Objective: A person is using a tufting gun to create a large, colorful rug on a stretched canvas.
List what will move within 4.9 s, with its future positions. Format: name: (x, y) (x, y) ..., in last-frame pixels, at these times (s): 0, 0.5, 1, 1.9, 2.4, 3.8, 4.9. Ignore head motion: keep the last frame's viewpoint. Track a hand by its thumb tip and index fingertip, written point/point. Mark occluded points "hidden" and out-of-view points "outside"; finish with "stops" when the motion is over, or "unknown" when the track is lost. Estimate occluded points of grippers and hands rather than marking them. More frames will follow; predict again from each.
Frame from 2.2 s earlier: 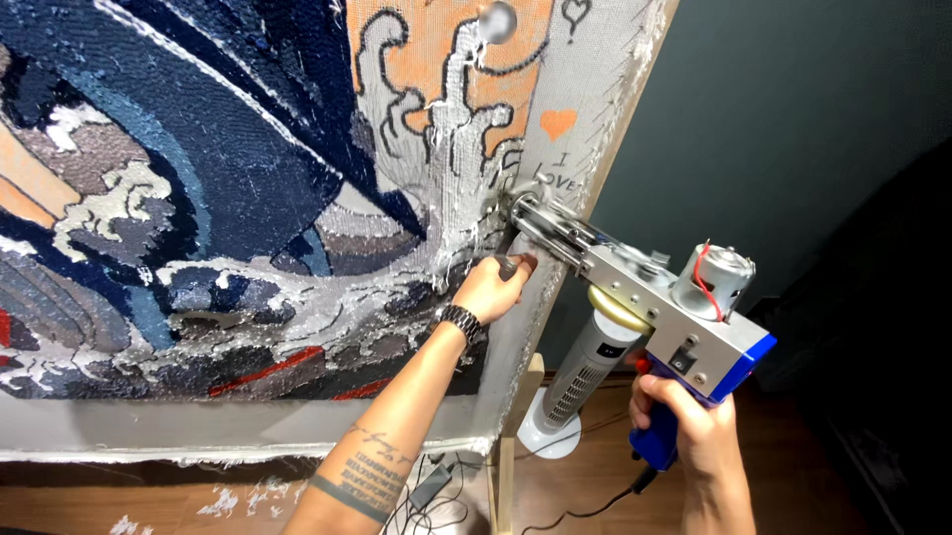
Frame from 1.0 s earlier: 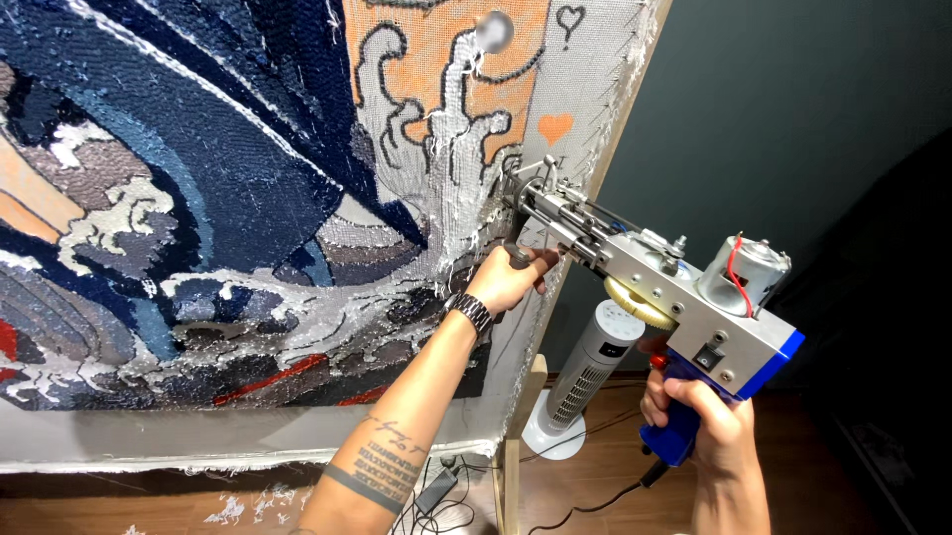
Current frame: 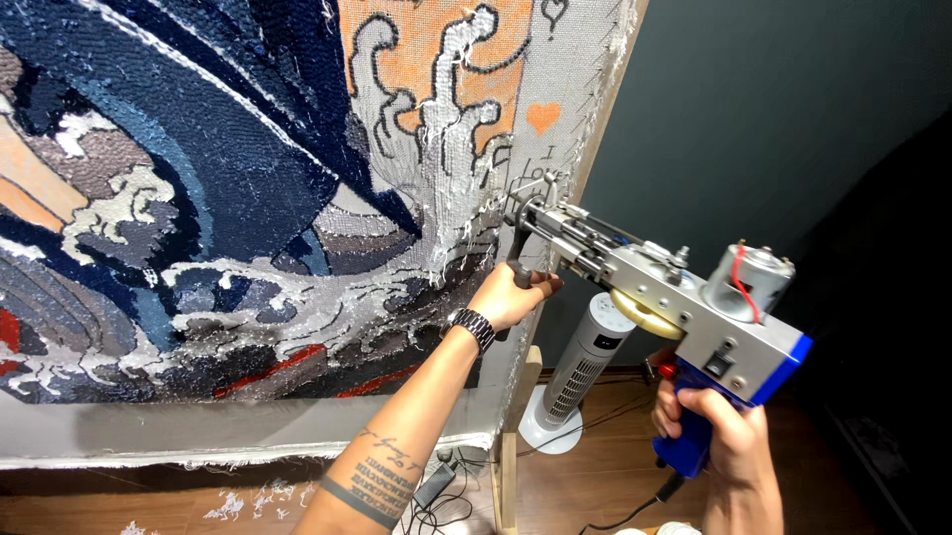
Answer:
silver and blue tufting gun: (672, 300) (649, 295) (643, 288) (636, 288) (637, 286) (652, 270) (709, 287)
left hand: (560, 282)/(555, 297) (551, 284)/(547, 296) (549, 277)/(546, 286) (522, 259)/(516, 300) (521, 259)/(515, 297) (527, 242)/(518, 278) (564, 254)/(564, 271)
right hand: (684, 392)/(657, 366) (665, 383)/(637, 355) (655, 373)/(633, 348) (639, 349)/(626, 340) (640, 360)/(637, 343) (662, 352)/(652, 325) (717, 382)/(681, 336)

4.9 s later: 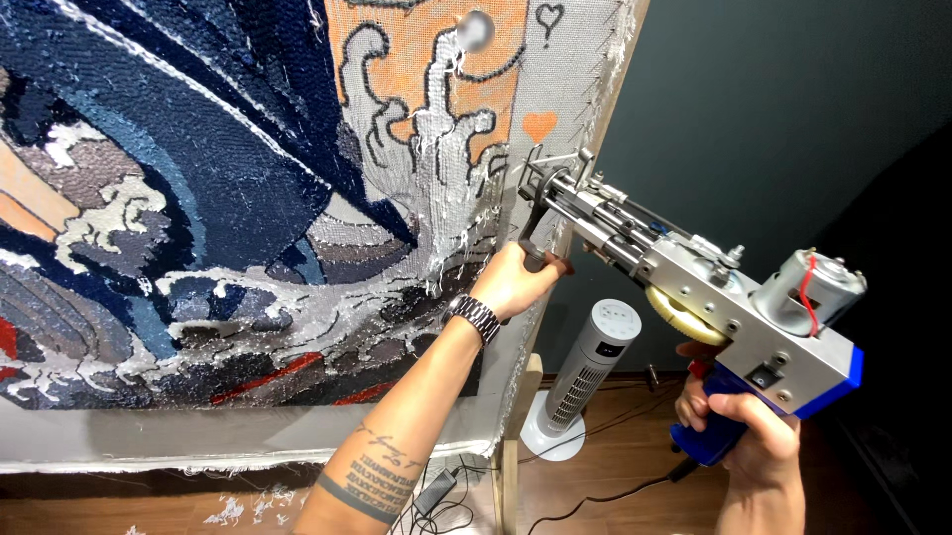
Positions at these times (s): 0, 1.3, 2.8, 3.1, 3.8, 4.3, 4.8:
silver and blue tufting gun: (711, 300) (645, 290) (654, 270) (666, 274) (718, 313) (665, 307) (656, 299)
left hand: (562, 265)/(562, 282) (540, 282)/(515, 301) (532, 240)/(532, 226) (540, 239)/(545, 233) (568, 274)/(582, 287) (549, 292)/(560, 301) (550, 286)/(558, 296)
right hand: (719, 401)/(682, 351) (662, 378)/(653, 341) (665, 363)/(654, 327) (672, 367)/(662, 325) (733, 418)/(693, 365) (687, 403)/(670, 356) (676, 393)/(664, 350)

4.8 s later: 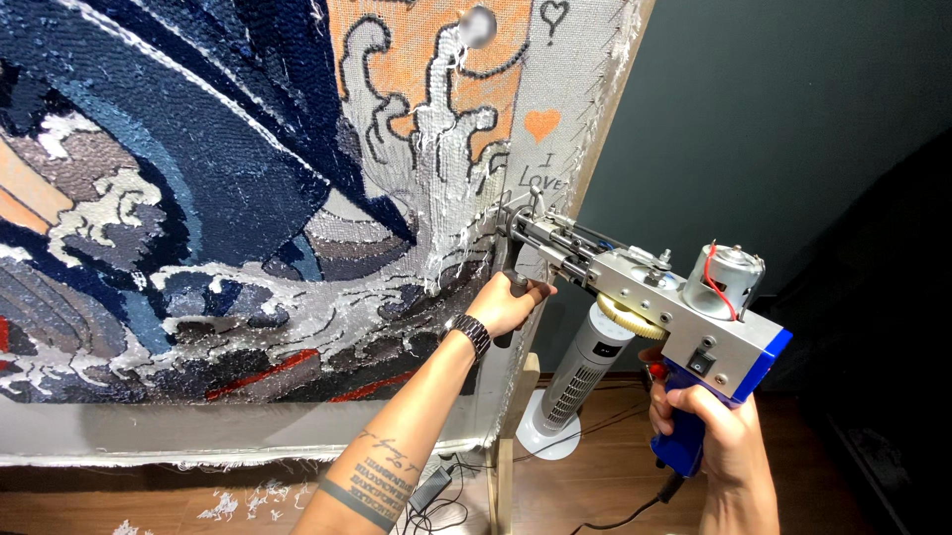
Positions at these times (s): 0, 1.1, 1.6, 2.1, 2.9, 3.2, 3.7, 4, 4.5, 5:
silver and blue tufting gun: (654, 300) (646, 298) (654, 283) (661, 272) (718, 303) (696, 308) (668, 306) (663, 302) (659, 296) (644, 297)
left hand: (548, 286)/(555, 296) (539, 270)/(545, 265) (540, 256)/(545, 247) (538, 245)/(540, 262) (558, 265)/(572, 274) (550, 282)/(561, 292) (538, 296)/(540, 309) (536, 293)/(533, 307) (531, 297)/(536, 309) (538, 277)/(527, 299)
right hand: (673, 394)/(661, 351) (659, 386)/(651, 357) (669, 373)/(661, 340) (670, 365)/(663, 323) (731, 410)/(691, 357) (714, 414)/(673, 364) (687, 399)/(653, 360) (684, 395)/(658, 355) (679, 389)/(650, 352) (659, 387)/(639, 344)

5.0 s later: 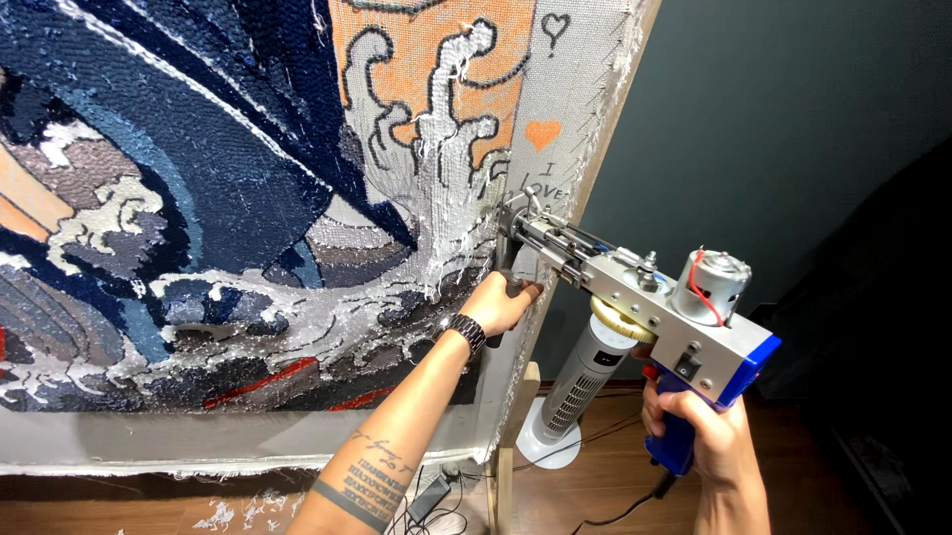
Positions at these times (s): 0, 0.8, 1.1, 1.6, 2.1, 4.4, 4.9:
silver and blue tufting gun: (647, 306) (643, 304) (645, 295) (660, 280) (677, 295) (518, 305) (512, 297)
left hand: (540, 286)/(529, 308) (529, 277)/(528, 310) (530, 268)/(528, 302) (535, 251)/(533, 285) (549, 265)/(560, 275) (413, 352)/(422, 355) (414, 353)/(421, 358)
right hand: (663, 397)/(643, 353) (655, 384)/(653, 360) (653, 379)/(652, 351) (667, 367)/(659, 344) (691, 387)/(660, 346) unknown

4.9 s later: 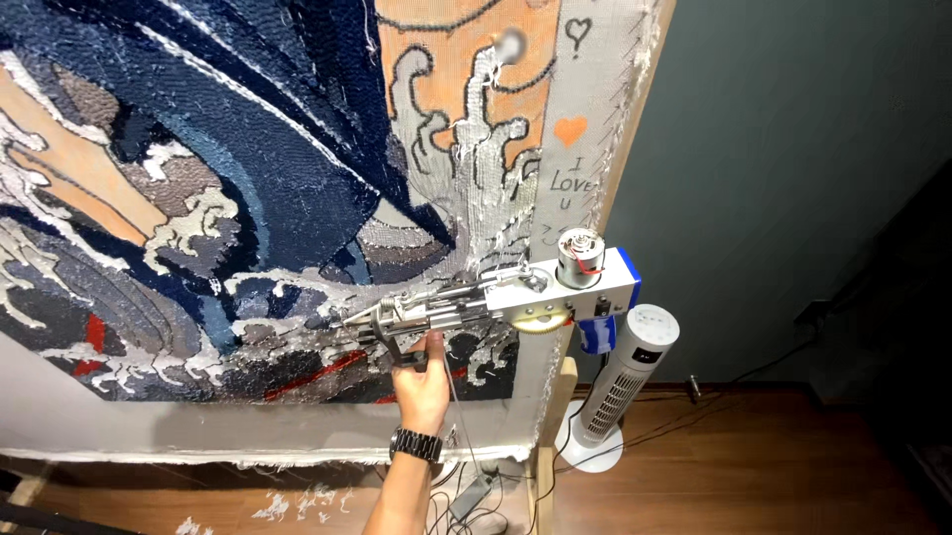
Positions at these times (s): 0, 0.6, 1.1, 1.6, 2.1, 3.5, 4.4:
silver and blue tufting gun: (538, 291) (529, 311) (574, 346) (604, 355) (620, 328) (619, 262) (587, 266)
left hand: (447, 345)/(454, 350) (424, 337)/(428, 343) (463, 347)/(470, 350) (487, 331)/(486, 349) (506, 310)/(514, 314) (513, 244)/(508, 269) (495, 231)/(502, 246)

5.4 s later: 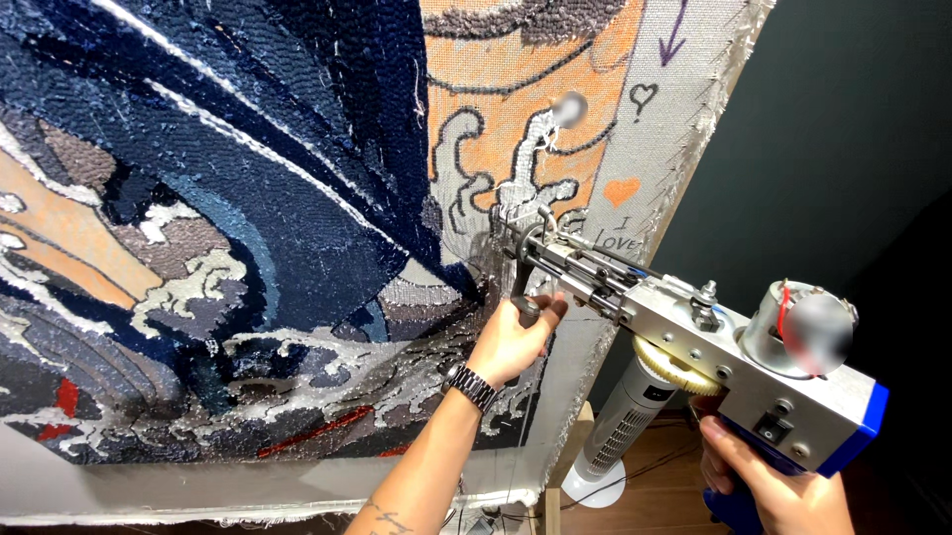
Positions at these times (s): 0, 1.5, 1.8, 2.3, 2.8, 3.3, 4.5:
silver and blue tufting gun: (705, 345) (707, 348) (703, 345) (693, 338) (682, 331) (648, 329) (655, 316)
left hand: (564, 300)/(562, 327) (547, 329)/(517, 334) (546, 323)/(549, 298) (557, 314)/(562, 310) (547, 305)/(556, 307) (529, 296)/(535, 300) (520, 290)/(494, 319)
right hand: (707, 427)/(696, 412) (719, 434)/(712, 424) (714, 429)/(701, 423) (704, 421)/(706, 416) (691, 412)/(691, 397) (651, 405)/(668, 421) (656, 392)/(640, 385)

